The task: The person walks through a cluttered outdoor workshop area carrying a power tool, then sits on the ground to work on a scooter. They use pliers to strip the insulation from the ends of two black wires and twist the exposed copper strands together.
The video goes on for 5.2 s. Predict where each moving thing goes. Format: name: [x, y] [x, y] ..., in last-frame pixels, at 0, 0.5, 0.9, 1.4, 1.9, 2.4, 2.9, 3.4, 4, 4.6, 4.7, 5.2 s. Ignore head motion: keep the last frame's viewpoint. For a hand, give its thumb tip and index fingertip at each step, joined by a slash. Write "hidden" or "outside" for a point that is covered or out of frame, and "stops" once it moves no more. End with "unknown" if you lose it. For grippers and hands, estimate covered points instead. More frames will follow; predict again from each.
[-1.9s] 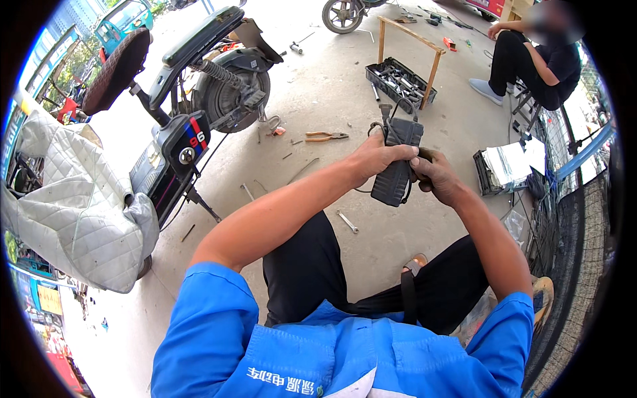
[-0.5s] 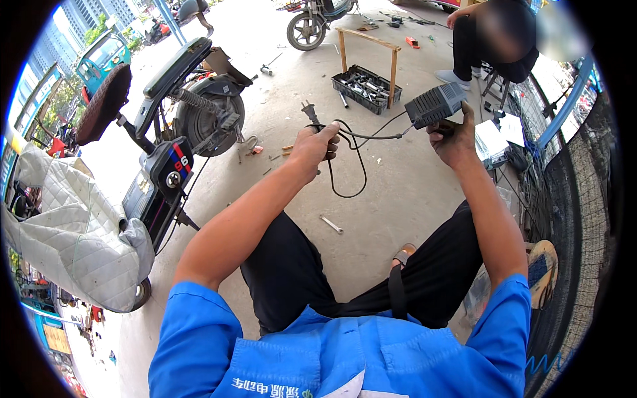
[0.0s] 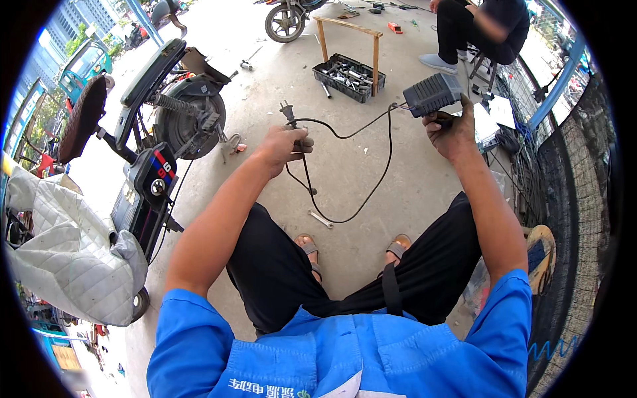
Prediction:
black battery charger: [432, 95] [384, 97] [362, 96] [374, 105] [362, 107] [359, 107] [392, 95] [421, 104] [429, 124] [434, 168] [436, 171] [439, 179]
black charger cable with connector: [340, 136] [327, 157] [317, 156] [317, 156] [317, 156] [317, 156] [317, 156] [317, 156] [317, 156] [353, 165] stops
keys with orange tag: [239, 148] [239, 148] [239, 148] [239, 148] [169, 168] [121, 222] [127, 206] hidden hidden hidden hidden hidden
black electrical tape roll: [443, 123] [405, 118] hidden hidden hidden hidden hidden [440, 125] [451, 140] hidden hidden hidden
left hand: [304, 131]/[307, 135] [291, 169]/[288, 174] [244, 172]/[241, 170] [236, 166]/[235, 162] [162, 177]/[155, 173] [143, 211]/[131, 206] [254, 152]/[254, 141] [328, 146]/[335, 137] [294, 165]/[293, 160] [291, 175]/[281, 169] [291, 175]/[282, 171] [286, 179]/[281, 176]
right hand: [461, 93]/[426, 107] [424, 87]/[404, 114] [420, 100]/[407, 113] [431, 107]/[421, 116] [417, 101]/[407, 114] [415, 96]/[400, 110] [438, 86]/[415, 94] [459, 91]/[423, 98] [455, 120]/[441, 140] [433, 183]/[451, 193] [433, 186]/[450, 196] [443, 193]/[451, 207]

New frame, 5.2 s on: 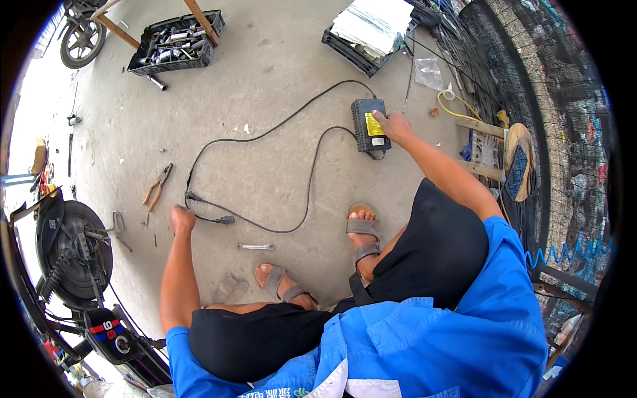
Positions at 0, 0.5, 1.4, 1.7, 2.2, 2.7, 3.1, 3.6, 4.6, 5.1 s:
black battery charger: [370, 125] [382, 131] stops
black charger cable with connector: [244, 139] [240, 138] [206, 93] [179, 66] [202, 123] [216, 114] [234, 129] [239, 134] [251, 140] [262, 150]
black electrical tape roll: hidden [381, 130] [391, 140] stops
left hand: [189, 213]/[183, 212] [198, 213]/[189, 216] [140, 163]/[142, 161] [81, 168]/[92, 158] [115, 172]/[129, 162] [160, 188]/[157, 176] [215, 171]/[231, 155] [230, 163]/[245, 153] [239, 165]/[244, 152] [255, 181]/[261, 168]
right hand: [371, 116]/[387, 124] [376, 135]/[382, 118] [394, 98]/[395, 97] [342, 58]/[333, 32] [236, 170]/[230, 157] [243, 161]/[240, 163] [264, 177]/[259, 162] [263, 172]/[262, 162] [258, 156]/[266, 170] [263, 174]/[269, 183]

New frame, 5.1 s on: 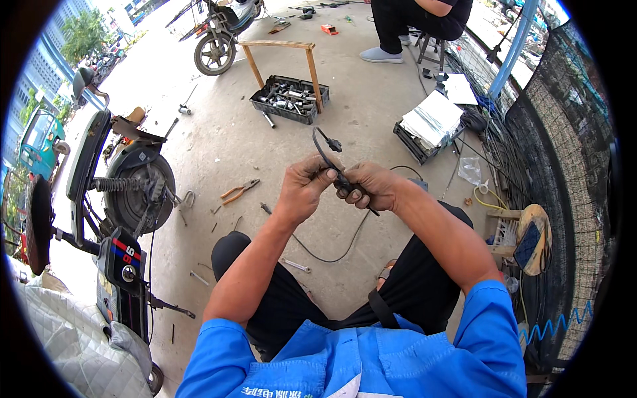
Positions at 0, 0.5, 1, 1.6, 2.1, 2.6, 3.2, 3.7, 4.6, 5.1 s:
black charger cable with connector: [338, 175] [333, 169] [329, 163] [325, 165] [334, 164] [333, 170] [322, 163] [325, 167] [335, 173] [328, 168]
left hand: [335, 173]/[340, 167] [325, 160]/[329, 159] [321, 154]/[323, 161] [318, 155]/[323, 164] [325, 159]/[327, 162] [326, 162]/[326, 161] [307, 149]/[313, 154] [313, 155]/[320, 161] [331, 163]/[333, 163] [306, 149]/[313, 151]
right hand: [338, 179]/[339, 184] [343, 169]/[339, 180] [341, 177]/[342, 161] [334, 174]/[337, 167] [350, 148]/[346, 156] [340, 184]/[338, 187] [343, 171]/[341, 160] [336, 175]/[336, 171] [339, 181]/[342, 187] [340, 166]/[344, 179]

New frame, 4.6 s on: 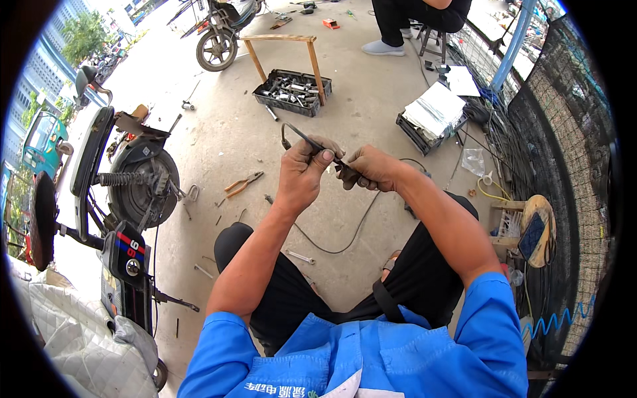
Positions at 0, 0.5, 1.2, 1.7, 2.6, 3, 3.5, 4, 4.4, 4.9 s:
black charger cable with connector: [336, 161] [329, 157] [322, 154] [332, 155] [317, 151] [323, 155] [327, 159] [319, 157] [319, 151] [322, 156]
left hand: [331, 150]/[333, 150] [307, 137]/[314, 139] [302, 138]/[310, 141] [315, 137]/[322, 139] [300, 133]/[306, 139] [300, 137]/[309, 142] [313, 138]/[321, 143] [305, 137]/[312, 143] [299, 135]/[307, 141] [305, 136]/[315, 143]
right hand: [341, 170]/[344, 176] [341, 155]/[346, 168] [330, 176]/[341, 181] [348, 142]/[356, 155] [322, 169]/[340, 172] [344, 151]/[351, 166] [343, 148]/[352, 161] [345, 146]/[348, 152] [323, 178]/[335, 181] [359, 135]/[369, 150]

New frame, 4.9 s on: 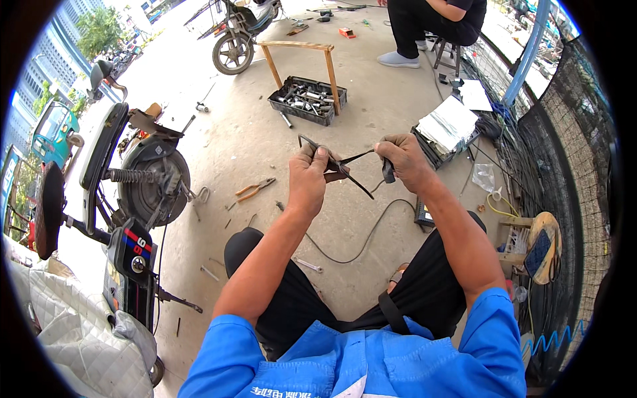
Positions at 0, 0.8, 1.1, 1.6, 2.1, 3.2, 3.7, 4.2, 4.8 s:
black charger cable with connector: [337, 166] [338, 157] [336, 160] [337, 159] [342, 166] [348, 169] [339, 169] [342, 161] [352, 155]
left hand: [322, 146]/[331, 153] [318, 144]/[320, 145] [327, 149]/[326, 150] [327, 150]/[325, 155] [331, 154]/[330, 151] [339, 159]/[341, 157] [328, 152]/[331, 151] [336, 158]/[336, 151] [340, 174]/[345, 170]
right hand: [375, 147]/[384, 163] [356, 162]/[365, 174] [339, 194]/[340, 170] [340, 178]/[341, 190] [361, 167]/[371, 178] [360, 163]/[369, 173] [348, 185]/[350, 193] [348, 164]/[356, 183] [365, 153]/[365, 151]

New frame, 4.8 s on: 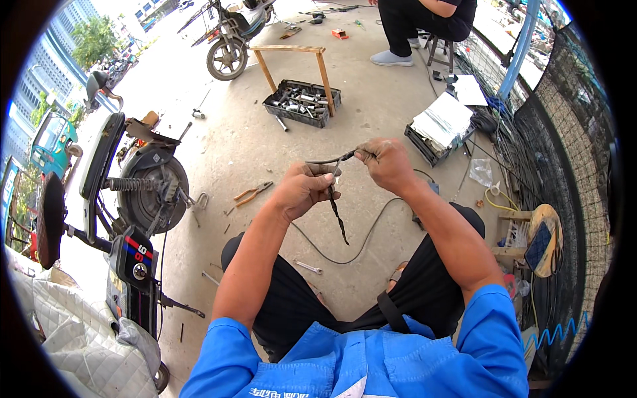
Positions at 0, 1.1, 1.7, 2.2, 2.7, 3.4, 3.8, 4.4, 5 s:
black charger cable with connector: [345, 156] [354, 173] [361, 150] [353, 153] [353, 166] [363, 148] [353, 149] [358, 169] [361, 153]
left hand: [334, 175]/[339, 171] [338, 188]/[335, 184] [338, 173]/[341, 158] [349, 171]/[347, 169] [322, 168]/[319, 177] [324, 162]/[326, 154] [346, 166]/[344, 149] [318, 162]/[316, 166] [344, 171]/[345, 168]
right hand: [358, 153]/[359, 152] [363, 165]/[363, 176] [369, 142]/[366, 157] [365, 149]/[362, 162] [368, 170]/[367, 166] [373, 148]/[376, 154] [364, 151]/[363, 159] [368, 173]/[369, 170] [370, 149]/[373, 161]

